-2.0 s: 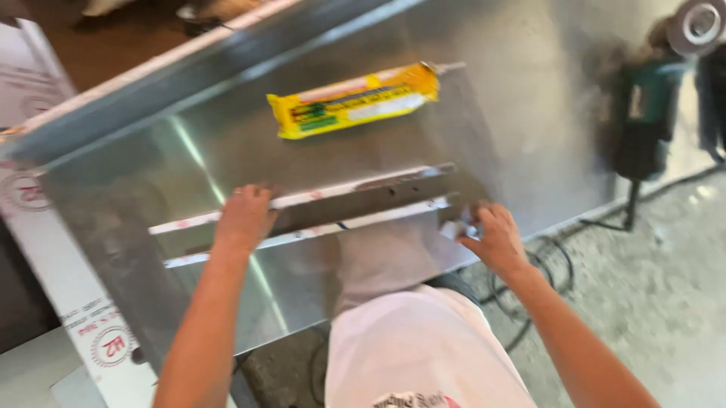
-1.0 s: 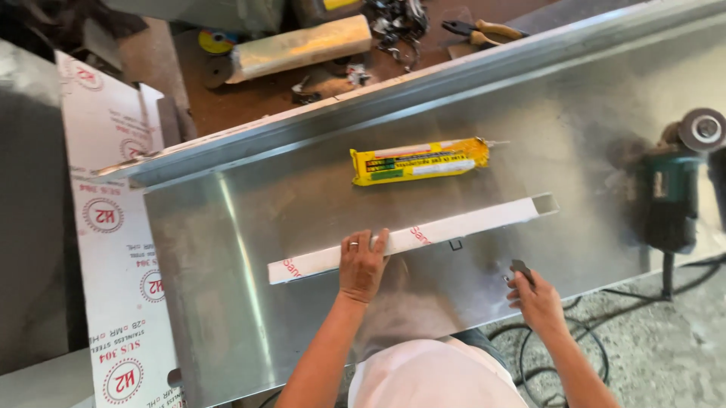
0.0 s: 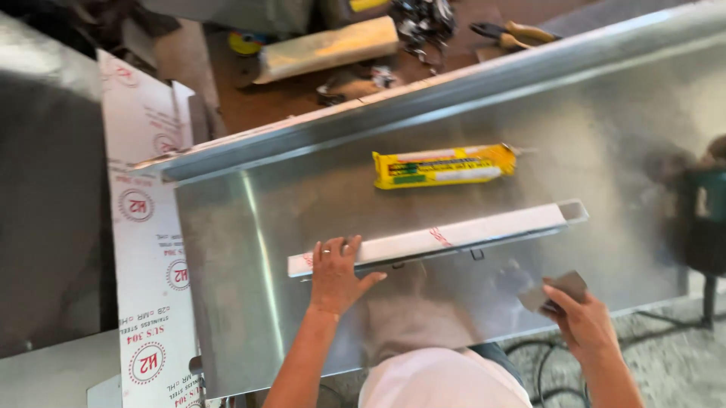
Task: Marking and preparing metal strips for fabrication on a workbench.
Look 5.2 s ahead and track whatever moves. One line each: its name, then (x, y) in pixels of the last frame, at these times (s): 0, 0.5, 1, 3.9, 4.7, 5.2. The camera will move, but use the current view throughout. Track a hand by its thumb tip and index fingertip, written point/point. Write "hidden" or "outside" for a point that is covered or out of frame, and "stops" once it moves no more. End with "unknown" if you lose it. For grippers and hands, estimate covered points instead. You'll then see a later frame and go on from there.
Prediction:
steel channel with white protective film: (437, 241) (432, 247) (460, 262) (384, 242) (370, 237) (363, 234)
small sheet metal scraps: (554, 292) (571, 297) (623, 270) (601, 172) stops
left hand: (383, 278)/(356, 238) (364, 287)/(358, 260) (437, 309)/(410, 277) (376, 207)/(361, 224) (370, 220)/(352, 239) (318, 259)/(349, 232)
right hand: (550, 289)/(547, 280) (557, 270)/(543, 272) (561, 249)/(556, 242) unknown

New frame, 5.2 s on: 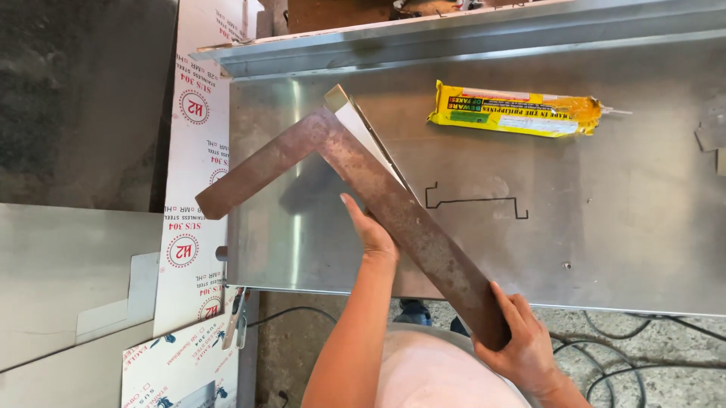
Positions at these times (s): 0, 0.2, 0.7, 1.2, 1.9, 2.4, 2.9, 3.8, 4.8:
steel channel with white protective film: (397, 184) (401, 179) (412, 182) (419, 203) (427, 196) (428, 195) (429, 196) (429, 194) (439, 197)
small sheet metal scraps: (712, 142) (712, 142) (712, 142) (712, 142) (712, 142) (712, 142) (712, 142) (712, 142) outside
rusty L-shaped steel square: (388, 202) (387, 193) (392, 192) (388, 197) (392, 193) (395, 190) (398, 186) (398, 181) (408, 184)
left hand: (344, 197)/(383, 179) (378, 198)/(406, 193) (403, 205)/(403, 197) (397, 207)/(397, 199) (401, 204)/(403, 198) (404, 200)/(405, 195) (409, 199)/(408, 194) (409, 196)/(408, 193) (417, 193)/(414, 198)
right hand: (479, 338)/(495, 281) (470, 333)/(490, 278) (457, 324)/(484, 278) (490, 333)/(494, 332) (516, 329)/(519, 320) (504, 342)/(507, 333) (500, 347)/(504, 340) (499, 359)/(502, 343) (703, 181)/(725, 177)

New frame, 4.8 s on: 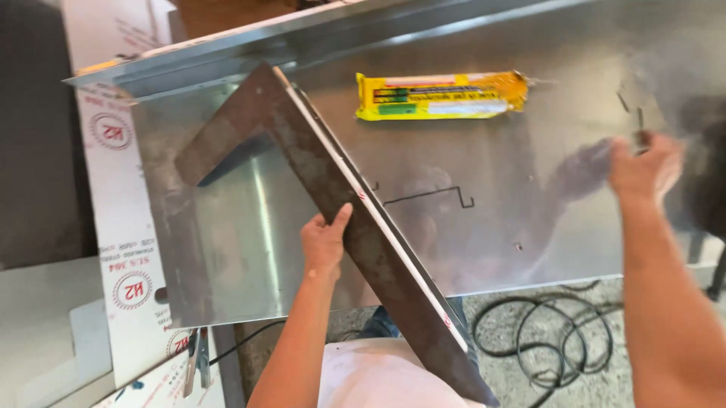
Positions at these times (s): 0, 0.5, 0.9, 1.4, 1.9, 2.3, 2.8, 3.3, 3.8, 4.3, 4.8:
steel channel with white protective film: (370, 206) (374, 198) (367, 181) (373, 185) (376, 189) (372, 185) (370, 184) (373, 185) (374, 189) (374, 191) (347, 165)
small sheet metal scraps: (633, 118) (629, 81) (338, 92) (332, 118) (296, 104) (292, 96) (275, 84) (274, 92) (367, 245) (503, 392) (451, 344)
rusty L-shaped steel square: (336, 198) (333, 186) (328, 179) (331, 181) (334, 184) (330, 180) (328, 181) (328, 179) (333, 186) stops
left hand: (346, 207)/(346, 210) (353, 202)/(352, 208) (353, 192)/(351, 201) (357, 191)/(351, 205) (356, 190)/(349, 204) (355, 189)/(350, 204) (353, 189)/(346, 203) (353, 187)/(348, 202) (357, 193)/(350, 205) stops
right hand: (617, 147)/(636, 140) (622, 101)/(633, 104) (368, 92)/(368, 83) (375, 113)/(374, 116) (333, 95)/(331, 91) (332, 68)/(329, 81) (305, 89)/(311, 73) (307, 100)/(309, 89) (413, 247)/(413, 233) (521, 380)/(524, 362) (471, 344)/(474, 343)

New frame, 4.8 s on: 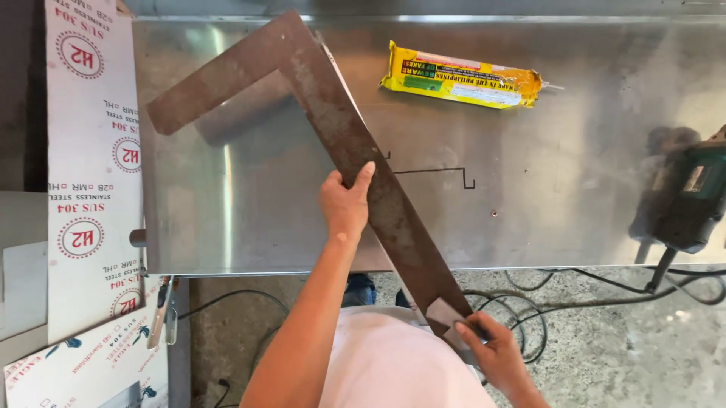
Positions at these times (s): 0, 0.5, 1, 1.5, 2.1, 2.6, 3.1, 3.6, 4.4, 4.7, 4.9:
steel channel with white protective film: (369, 134) (349, 185) (339, 178) (339, 165) (411, 184) (385, 191) (381, 198) (378, 191) stops
small sheet metal scraps: (450, 322) (537, 283) (577, 344) (558, 317) (540, 278) (508, 208) stops
rusty L-shaped steel square: (354, 153) (472, 128) (563, 167) (599, 175) (597, 198) stops
left hand: (372, 164)/(357, 179) (339, 181)/(318, 183) (337, 192)/(315, 186) (337, 146)/(315, 119) (381, 205)/(398, 175) (368, 203)/(388, 187) (358, 205)/(377, 179) (360, 197)/(382, 181) (362, 199)/(382, 182) (370, 198)/(383, 183) (370, 199)/(382, 183)
right hand: (459, 329)/(461, 328) (546, 292)/(544, 293) (583, 355)/(577, 362) (559, 318)/(553, 327) (483, 232)/(496, 229) (471, 174)/(463, 177) (469, 189)/(465, 189) (463, 184)/(458, 180) (507, 170)/(491, 176) stops

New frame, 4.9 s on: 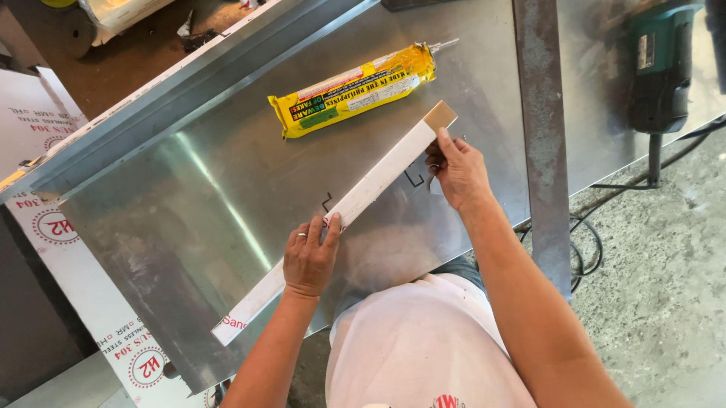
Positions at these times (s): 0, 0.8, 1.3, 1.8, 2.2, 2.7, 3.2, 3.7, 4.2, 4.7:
thin strip of protective film: hidden hidden (436, 142) (424, 163) (414, 286) (393, 218) (399, 218) (384, 227) (385, 223) (379, 262)
right hand: (439, 135)/(432, 141) (434, 141)/(443, 138) (436, 143)/(440, 145) (433, 163)/(427, 163) (393, 251)/(390, 254) (381, 196)/(387, 191) (389, 199)/(390, 203) (384, 228)/(383, 226) (369, 210)/(374, 213) (363, 249)/(364, 252)

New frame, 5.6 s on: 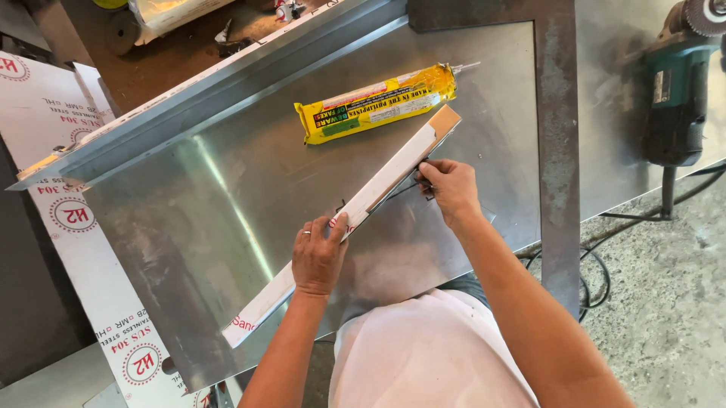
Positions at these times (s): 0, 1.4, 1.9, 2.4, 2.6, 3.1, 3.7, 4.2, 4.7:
steel channel with white protective film: (346, 221) (349, 218) (301, 183) (327, 205) (327, 203) (329, 198) stops
left hand: (342, 236)/(344, 213) (346, 243)/(337, 213) (298, 193)/(278, 197) (291, 208)/(292, 208) (289, 202)/(287, 202) (293, 197)/(295, 201) (291, 197)/(290, 197) (300, 206)/(304, 208) (310, 217)/(297, 212)

